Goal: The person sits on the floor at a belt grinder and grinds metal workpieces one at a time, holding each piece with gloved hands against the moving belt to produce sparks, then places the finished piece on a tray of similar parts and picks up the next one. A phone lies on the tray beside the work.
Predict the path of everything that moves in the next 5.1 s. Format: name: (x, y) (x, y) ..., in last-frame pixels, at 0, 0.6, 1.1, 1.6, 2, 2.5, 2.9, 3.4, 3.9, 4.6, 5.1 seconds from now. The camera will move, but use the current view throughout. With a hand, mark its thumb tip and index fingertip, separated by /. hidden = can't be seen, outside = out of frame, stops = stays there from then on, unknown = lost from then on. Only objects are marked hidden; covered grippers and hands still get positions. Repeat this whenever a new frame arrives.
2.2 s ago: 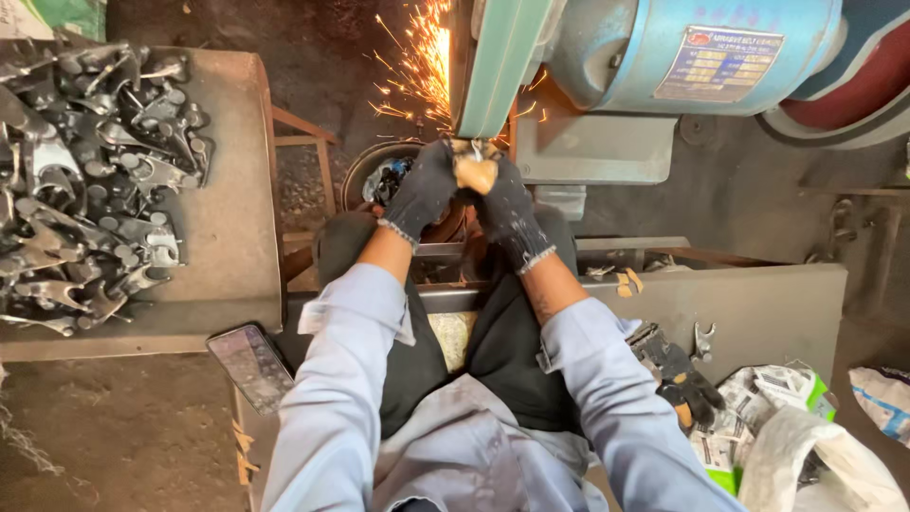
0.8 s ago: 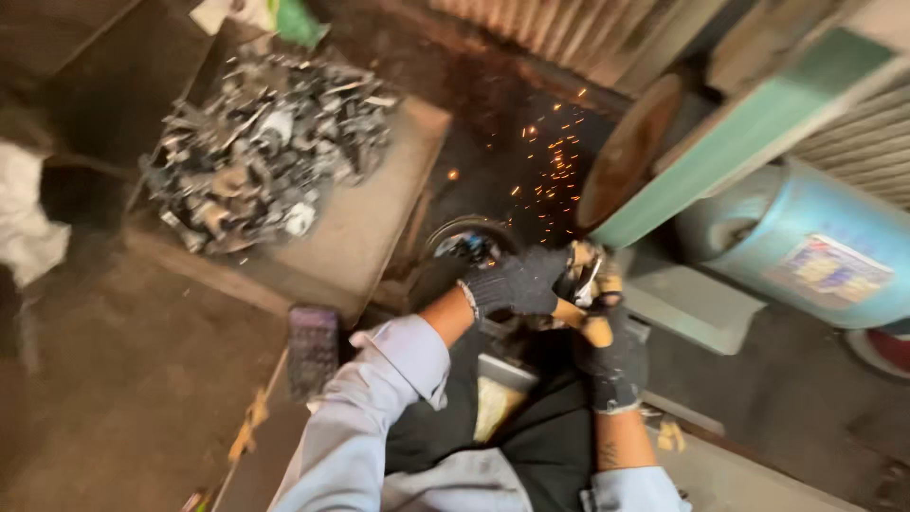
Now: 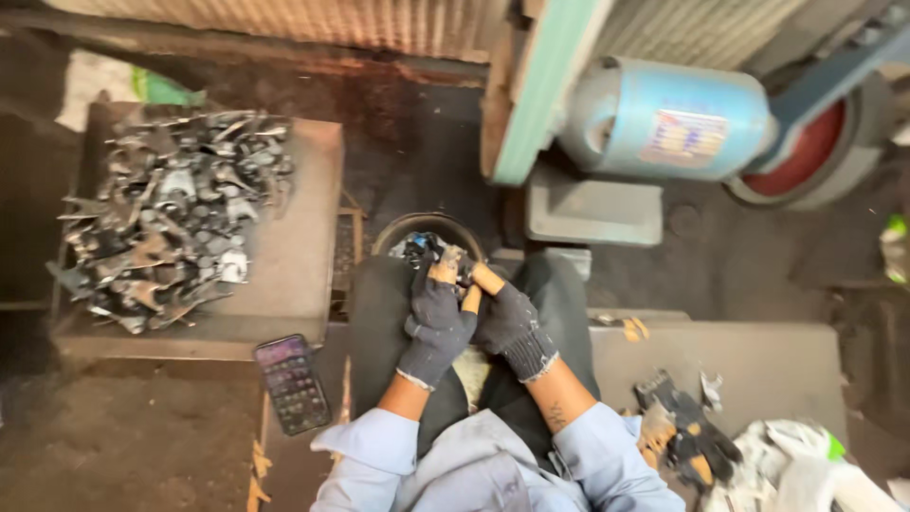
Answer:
forked metal workpiece: (455, 266) (510, 292) (513, 288) (513, 241) (499, 212) (509, 258) (513, 228) (501, 215) (479, 291) (483, 276) hidden
left hand: (469, 286)/(446, 247) (504, 324)/(507, 275) (511, 335)/(498, 276) (521, 272)/(525, 257) (501, 214)/(511, 213) (523, 293)/(498, 239) (519, 246)/(521, 238) (511, 223)/(518, 212) (466, 281)/(462, 253) (387, 225)/(375, 193) (312, 209)/(287, 191)
right hand: (485, 274)/(465, 266) (504, 321)/(527, 281) (509, 316)/(517, 270) (519, 292)/(512, 252) (485, 222)/(487, 205) (500, 286)/(497, 259) (507, 268)/(504, 248) (489, 244)/(484, 216) (489, 309)/(473, 301) (452, 322)/(467, 291) (440, 338)/(455, 316)

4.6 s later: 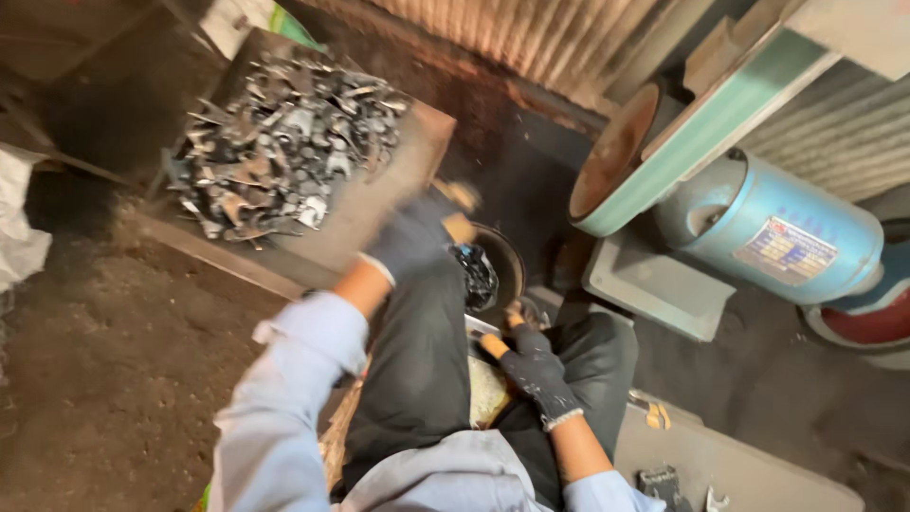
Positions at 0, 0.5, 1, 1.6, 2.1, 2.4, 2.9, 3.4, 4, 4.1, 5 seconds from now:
forked metal workpiece: hidden (374, 170) (345, 219) (519, 305) (553, 340) (560, 339) (570, 258) (574, 297) (572, 310) (582, 272) hidden
rusty forked metal workpiece: hidden hidden (380, 202) (380, 202) (380, 202) (380, 202) (380, 202) (380, 202) (380, 202) (380, 202) (380, 174)
left hand: (463, 229)/(463, 196) (396, 189)/(380, 164) (355, 245)/(338, 218) (511, 317)/(520, 302) (537, 387)/(548, 328) (549, 395)/(561, 334) (579, 244)/(588, 258) (557, 328)/(576, 286) (565, 345)/(579, 309) (581, 288)/(589, 288) (401, 191)/(384, 174)
right hand: (485, 342)/(507, 318) (468, 353)/(487, 337) (471, 377)/(488, 348) (520, 316)/(510, 300) (531, 348)/(548, 318) (547, 372)/(557, 321) (548, 275)/(545, 274) (550, 318)/(590, 271) (568, 343)/(564, 304) (560, 312)/(564, 274) (507, 325)/(520, 298)

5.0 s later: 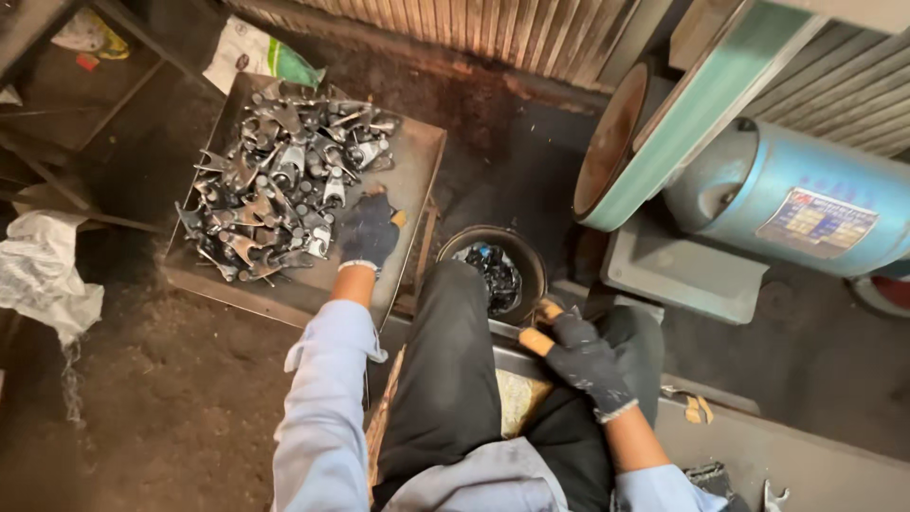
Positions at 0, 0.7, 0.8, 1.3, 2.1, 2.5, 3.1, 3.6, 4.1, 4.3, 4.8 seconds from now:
rusty forked metal workpiece: (378, 196) (567, 328) (573, 336) (596, 270) (586, 302) (601, 289) (603, 269) hidden hidden hidden hidden
shiny forked metal workpiece: (368, 151) (368, 151) (368, 151) (368, 151) (368, 151) (368, 151) (368, 151) (368, 151) (390, 173) (532, 278) (584, 317)
left hand: (402, 208)/(384, 194) (558, 378)/(556, 322) (570, 377)/(568, 322) (596, 300)/(606, 276) (572, 330)/(550, 266) (593, 319)/(603, 299) (596, 297)/(610, 264) (368, 183)/(360, 156) (399, 192)/(400, 170) (530, 285)/(530, 266) (578, 355)/(590, 305)
right hand: (523, 335)/(535, 304) (557, 348)/(549, 331) (551, 353)/(551, 331) (571, 297)/(577, 266) (576, 312)/(561, 298) (578, 318)/(583, 295) (593, 284)/(584, 261) (516, 336)/(532, 302) (496, 330)/(512, 292) (522, 305)/(535, 297) (576, 352)/(582, 331)

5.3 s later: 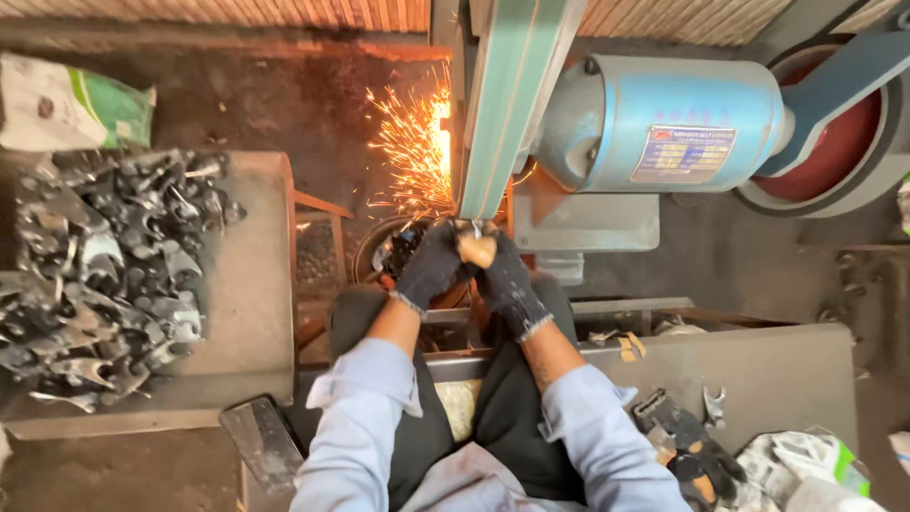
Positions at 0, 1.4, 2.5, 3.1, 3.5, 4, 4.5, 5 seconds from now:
forked metal workpiece: hidden hidden (468, 308) (501, 321) (475, 230) (483, 282) (490, 258) (486, 256)
left hand: (485, 252)/(492, 232) (491, 251)/(500, 232) (487, 349)/(456, 299) (507, 370)/(503, 312) (482, 233)/(494, 226) (487, 316)/(465, 260) (503, 287)/(504, 268) (497, 272)/(502, 241)
right hand: (473, 245)/(468, 227) (465, 230)/(466, 228) (470, 312)/(458, 296) (501, 353)/(519, 295) (458, 241)/(458, 236) (479, 308)/(483, 276) (488, 312)/(479, 288) (488, 249)/(476, 233)

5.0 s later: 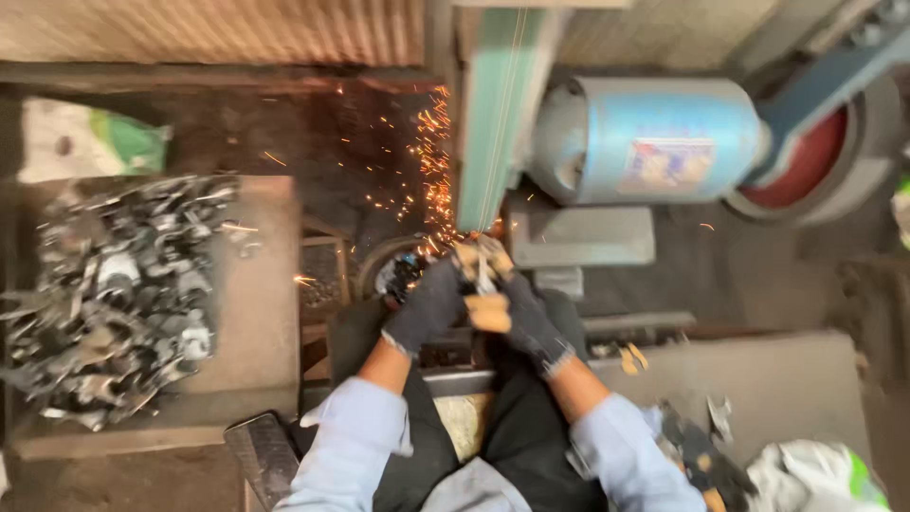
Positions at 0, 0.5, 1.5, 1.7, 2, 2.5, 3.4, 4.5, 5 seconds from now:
grey forked metal workpiece: (242, 239) (251, 218) (489, 333) (484, 276) (474, 247) (481, 296) (490, 319) (458, 300) hidden
forked metal workpiece: hidden hidden hidden hidden hidden hidden hidden (204, 245) (366, 274)
left hand: (494, 283)/(498, 254) (262, 233)/(262, 227) (510, 370)/(495, 309) (495, 309)/(491, 281) (460, 236)/(480, 240) (480, 328)/(470, 276) (502, 360)/(489, 298) (234, 258)/(212, 233) (368, 297)/(341, 279)
right hand: (486, 265)/(474, 250) (427, 383)/(433, 331) (490, 349)/(477, 336) (487, 316)/(477, 278) (462, 280)/(454, 273) (471, 321)/(472, 289) (486, 340)/(473, 341) (460, 338)/(456, 301) (431, 347)/(432, 306)

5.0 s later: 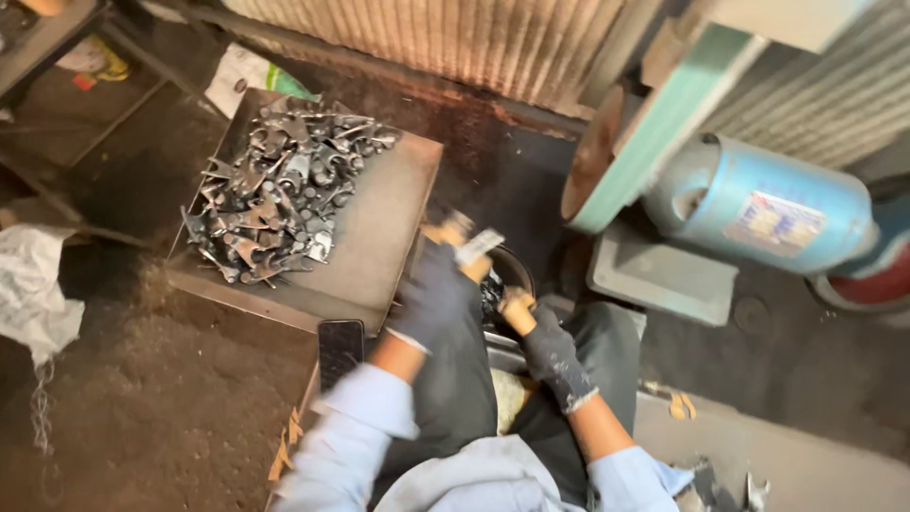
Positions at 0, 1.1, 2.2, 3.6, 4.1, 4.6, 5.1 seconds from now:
forked metal workpiece: (476, 246) (561, 331) (570, 294) (563, 306) hidden hidden hidden
left hand: (471, 265)/(455, 243) (572, 382)/(574, 323) (554, 329)/(567, 278) (536, 315)/(520, 275) (456, 339)/(468, 311) (462, 337)/(466, 317) (461, 329)/(461, 311)
right hand: (504, 331)/(513, 299) (542, 360)/(535, 357) (559, 312)/(573, 290) (543, 321)/(549, 302) (489, 347)/(487, 331) (493, 362)/(505, 348) (487, 360)/(500, 345)

